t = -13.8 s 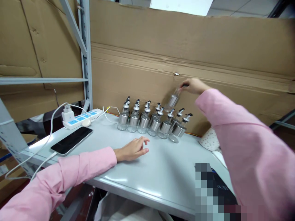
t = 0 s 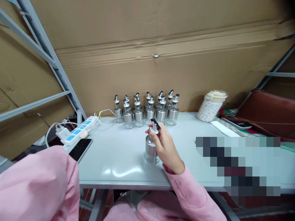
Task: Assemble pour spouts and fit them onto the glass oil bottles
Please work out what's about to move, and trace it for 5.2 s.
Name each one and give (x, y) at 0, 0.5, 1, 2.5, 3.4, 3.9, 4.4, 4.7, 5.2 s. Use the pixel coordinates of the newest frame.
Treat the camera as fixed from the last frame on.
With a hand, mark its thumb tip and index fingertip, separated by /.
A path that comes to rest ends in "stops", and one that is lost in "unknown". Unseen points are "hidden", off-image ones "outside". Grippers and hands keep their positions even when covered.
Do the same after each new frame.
glass oil bottle with steel sleeve: (151, 149) (154, 149) (154, 148) (118, 121) stops
silver pour spout: (154, 128) (159, 129) (160, 128) (159, 149) (156, 151) (157, 153) (158, 155) (157, 156) (155, 151)
black spout lever cap: (156, 123) (161, 124) (163, 121) (159, 143) (159, 145) (162, 147) (163, 149) (162, 149) (159, 145)
right hand: (153, 131)/(149, 127) (155, 133)/(153, 126) (161, 131)/(155, 128) (161, 153)/(163, 144) (158, 155)/(159, 144) (157, 153)/(162, 146) (159, 153)/(161, 147) (159, 153)/(161, 148) (156, 149)/(156, 145)

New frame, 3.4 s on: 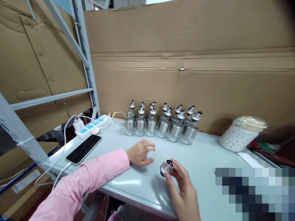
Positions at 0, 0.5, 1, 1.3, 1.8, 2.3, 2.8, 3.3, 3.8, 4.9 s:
silver pour spout: (166, 168) (166, 170) (166, 174) (166, 174) (164, 169) (155, 148) (153, 149) (154, 152) (157, 156) (159, 166)
black spout lever cap: (170, 163) (173, 166) (174, 169) (173, 169) (171, 163) (158, 142) (157, 145) (157, 146) hidden (165, 141)
left hand: (153, 160)/(154, 151) (169, 182)/(162, 169) (167, 187)/(160, 173) (168, 188)/(160, 173) (169, 182)/(162, 168) (162, 154)/(156, 151) (159, 156)/(153, 153) (160, 158)/(154, 159) (166, 161)/(159, 164) (164, 176)/(151, 169)
right hand: (167, 174)/(170, 162) (167, 171)/(173, 164) (169, 172)/(172, 166) (169, 172)/(171, 167) (166, 166)/(167, 162) (159, 146)/(155, 139) (155, 150)/(154, 142) (154, 151)/(156, 146) (158, 149)/(161, 152) (170, 146)/(164, 143)

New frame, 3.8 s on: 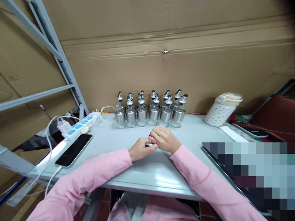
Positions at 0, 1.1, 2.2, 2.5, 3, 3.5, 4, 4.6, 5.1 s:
silver pour spout: (149, 143) (153, 152) (152, 143) (152, 143) (151, 139) (148, 143) stops
left hand: (158, 146)/(151, 151) (158, 160)/(146, 156) (157, 150)/(148, 149) (154, 150)/(146, 148) (153, 146)/(147, 145) (150, 149)/(143, 147) stops
right hand: (148, 137)/(153, 139) (162, 132)/(156, 130) (151, 137)/(155, 138) (151, 135)/(159, 140) (152, 130)/(161, 138) (160, 137)/(158, 138) (162, 140)/(161, 142) (163, 143)/(162, 142) (163, 135)/(160, 137)

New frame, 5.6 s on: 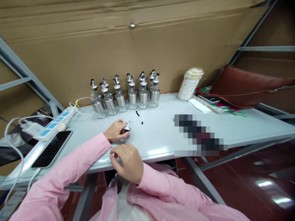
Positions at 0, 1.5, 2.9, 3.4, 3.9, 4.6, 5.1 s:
right hand: (111, 156)/(110, 157) (137, 130)/(135, 122) unknown

